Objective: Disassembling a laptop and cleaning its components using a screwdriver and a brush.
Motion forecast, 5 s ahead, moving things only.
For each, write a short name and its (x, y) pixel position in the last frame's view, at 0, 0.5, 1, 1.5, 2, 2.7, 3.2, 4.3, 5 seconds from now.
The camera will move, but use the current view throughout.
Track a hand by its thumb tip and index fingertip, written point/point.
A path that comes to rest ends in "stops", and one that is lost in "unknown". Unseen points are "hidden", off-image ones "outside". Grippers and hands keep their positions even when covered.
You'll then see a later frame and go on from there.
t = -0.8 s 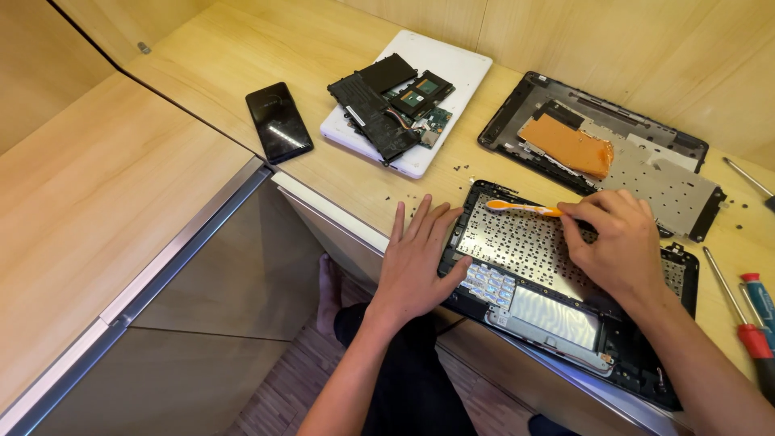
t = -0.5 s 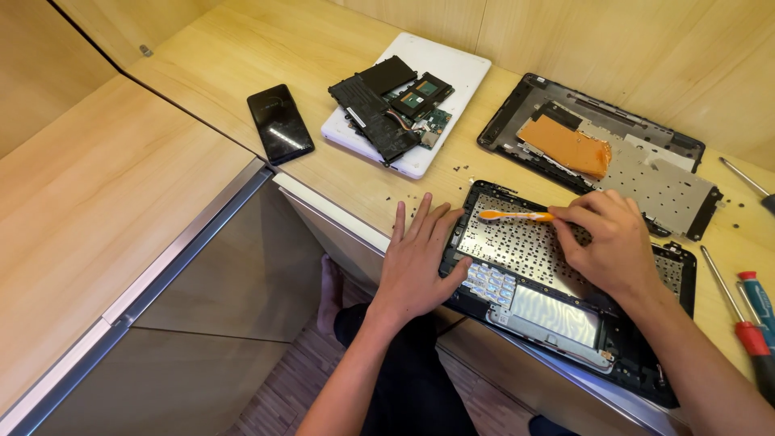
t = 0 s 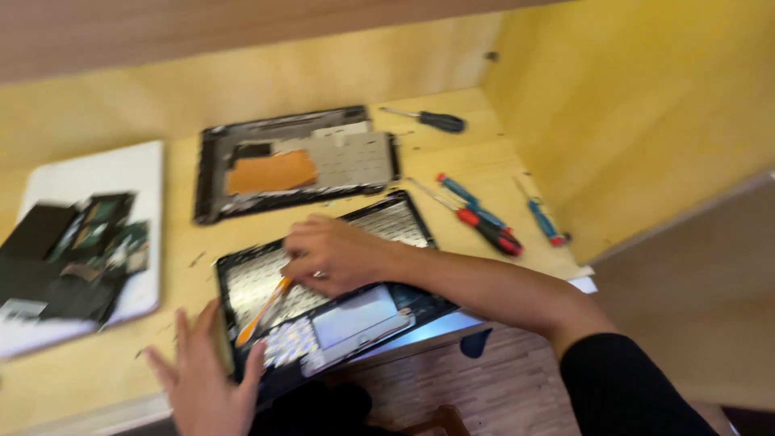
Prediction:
orange toothbrush: (269, 304) (265, 265) (262, 293) (267, 275) (277, 275) (274, 286) (293, 281) (304, 271) (294, 268)
black laptop keyboard chassis: (333, 294) (316, 284) (331, 283) (334, 278) stops
left hand: (260, 346)/(214, 306) (221, 317)/(209, 280) (203, 327)/(213, 286) (202, 319)/(204, 272) (91, 356)/(125, 301) (200, 323)/(192, 303) (240, 316)/(243, 305) (250, 315)/(247, 303) (234, 315)/(242, 304)
right hand: (293, 275)/(290, 275) (293, 248)/(293, 245) (285, 264)/(280, 265) (292, 251)/(292, 253) (302, 253)/(300, 254) (295, 258)/(300, 258) (310, 253)/(312, 251) (321, 244)/(324, 246) (311, 244)/(312, 242)

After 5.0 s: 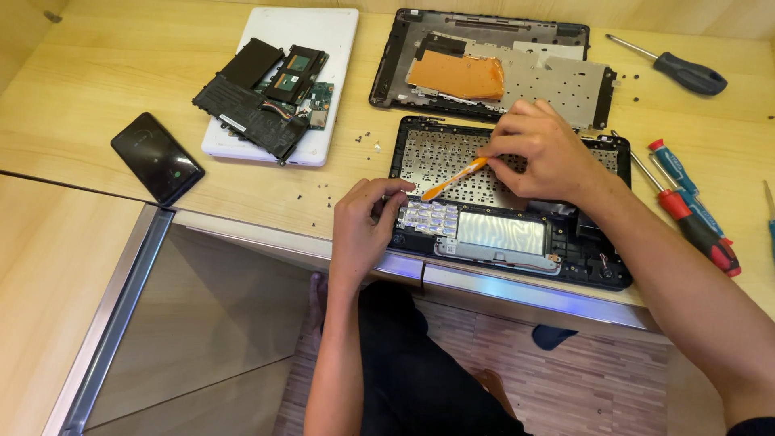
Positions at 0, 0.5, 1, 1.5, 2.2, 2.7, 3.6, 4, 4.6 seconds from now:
orange toothbrush: (458, 177) (455, 176) (454, 176) (454, 176) (452, 178) (452, 179) (498, 180) (595, 224) (557, 243)
left hand: (398, 193)/(412, 187) (401, 200)/(414, 195) (389, 197)/(396, 194) (389, 209)/(399, 198) (396, 232)/(400, 216) (398, 236)/(402, 206) (410, 228)/(405, 199) (409, 224)/(406, 204) (509, 238)/(485, 151)
right hand: (487, 160)/(489, 159) (485, 164)/(486, 160) (483, 162)/(488, 162) (485, 163)/(488, 162) (484, 163)/(487, 162) (482, 164)/(485, 164) (524, 157)/(532, 159) (663, 225)/(636, 217) (622, 258)/(602, 249)

